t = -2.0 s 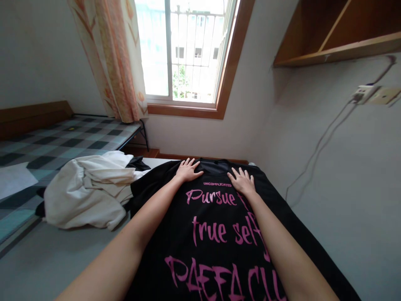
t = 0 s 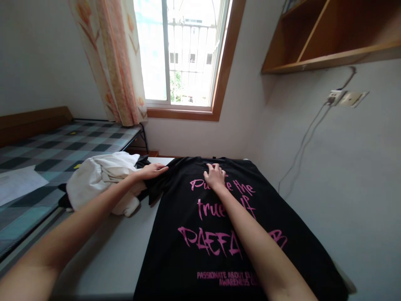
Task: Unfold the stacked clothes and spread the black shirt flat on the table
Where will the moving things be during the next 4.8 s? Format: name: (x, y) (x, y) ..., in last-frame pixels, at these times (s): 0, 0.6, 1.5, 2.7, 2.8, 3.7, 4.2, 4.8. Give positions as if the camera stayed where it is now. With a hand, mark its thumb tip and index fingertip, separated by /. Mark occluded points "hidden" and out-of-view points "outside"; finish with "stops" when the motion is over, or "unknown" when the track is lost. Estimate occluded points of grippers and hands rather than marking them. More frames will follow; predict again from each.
white shirt: (103, 179) (103, 179) (103, 182) (101, 182) (101, 181) (98, 174) (100, 178) (94, 179)
crumpled black garment: (142, 162) (142, 162) (142, 162) (143, 173) (142, 173) (138, 172) (133, 174) (133, 167)
left hand: (169, 168)/(167, 172) (173, 174)/(180, 174) (157, 175)/(161, 176) (134, 194)/(136, 175) (127, 194)/(132, 177) (130, 181)/(130, 177) (95, 191)/(106, 176) (148, 181)/(150, 178)
right hand: (205, 171)/(207, 165) (178, 183)/(175, 177) (203, 168)/(193, 175) (200, 170)/(192, 176) (200, 170)/(192, 176) (199, 170)/(192, 176) (199, 170)/(191, 176) (195, 171)/(189, 178)

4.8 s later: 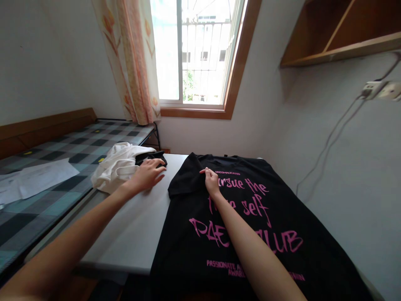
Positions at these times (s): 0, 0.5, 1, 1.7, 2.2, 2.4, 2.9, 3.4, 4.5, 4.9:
black T-shirt with pink lettering: (238, 212) (238, 211) (237, 213) (239, 211) (243, 204) stops
left hand: (163, 174)/(165, 171) (163, 167)/(157, 159) unknown
right hand: (207, 166)/(201, 173) (206, 164)/(199, 175) (180, 167)/(179, 161) (227, 176)/(233, 171) (231, 172)/(236, 167) (233, 173)/(237, 169) (234, 176)/(237, 172) stops

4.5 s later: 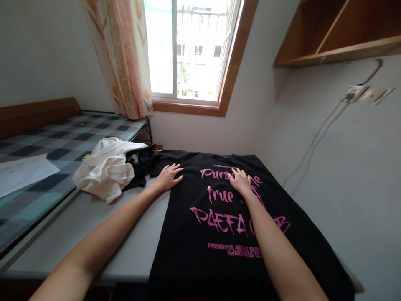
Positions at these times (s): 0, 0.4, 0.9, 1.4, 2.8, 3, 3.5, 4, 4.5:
right hand: (229, 173)/(232, 169) (229, 174)/(232, 169) (229, 173)/(232, 169) (241, 175)/(240, 174) stops

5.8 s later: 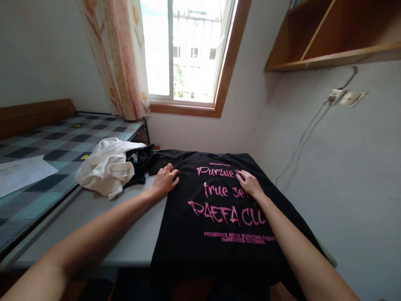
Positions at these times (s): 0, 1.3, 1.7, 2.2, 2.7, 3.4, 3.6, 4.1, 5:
left hand: (178, 177)/(178, 173) (175, 181)/(173, 184) (175, 183)/(175, 182) (170, 188)/(173, 187) (177, 187)/(178, 181) (176, 184)/(175, 176) (175, 184)/(175, 177) (170, 180)/(172, 173) (170, 182)/(173, 175)
right hand: (237, 175)/(237, 172) (255, 183)/(254, 179) (255, 183)/(253, 180) (254, 185)/(253, 182) (255, 188)/(253, 185) (255, 188)/(253, 185) (255, 188)/(253, 185) (254, 187)/(253, 186) (257, 190)/(254, 188)

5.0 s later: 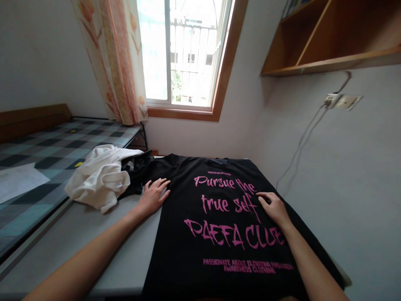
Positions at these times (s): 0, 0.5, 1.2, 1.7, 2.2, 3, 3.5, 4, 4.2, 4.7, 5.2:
left hand: (169, 190)/(171, 182) (169, 191)/(171, 181) (154, 182)/(158, 182) (150, 186)/(151, 187) (170, 192)/(170, 180) (186, 173)/(182, 165) (187, 168)/(182, 161) (194, 176)/(186, 167) (193, 175)/(186, 167) (165, 172)/(162, 167) (162, 170)/(164, 164)
right hand: (259, 196)/(256, 195) (253, 197)/(253, 190) (248, 199)/(250, 189) (250, 204)/(252, 193) (250, 205)/(254, 194) (237, 178)/(241, 172) (236, 173)/(240, 168) (220, 182)/(224, 174) (220, 182)/(224, 174) (218, 179)/(223, 173) (215, 182)/(216, 176)

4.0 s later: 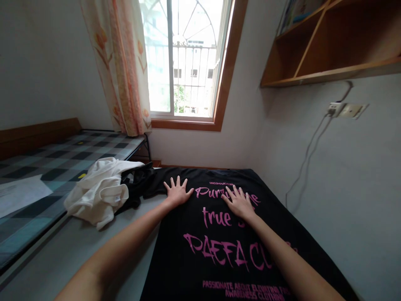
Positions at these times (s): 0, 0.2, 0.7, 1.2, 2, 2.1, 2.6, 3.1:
white shirt: (98, 191) (98, 191) (98, 191) (98, 191) (100, 192) (102, 192) (123, 173) (138, 196)
crumpled black garment: (136, 181) (136, 181) (136, 181) (136, 181) (136, 181) (136, 181) (102, 206) (80, 187)
left hand: (194, 189)/(187, 179) (194, 188)/(187, 179) (165, 185)/(162, 179) (162, 183)/(164, 176) (113, 178)/(103, 174) (111, 175)/(105, 172) (124, 145)/(120, 144) (138, 195)/(144, 175)
right hand: (222, 195)/(227, 187) (222, 195)/(227, 186) (220, 192)/(226, 186) (217, 195)/(218, 189) (217, 196)/(218, 189) unknown

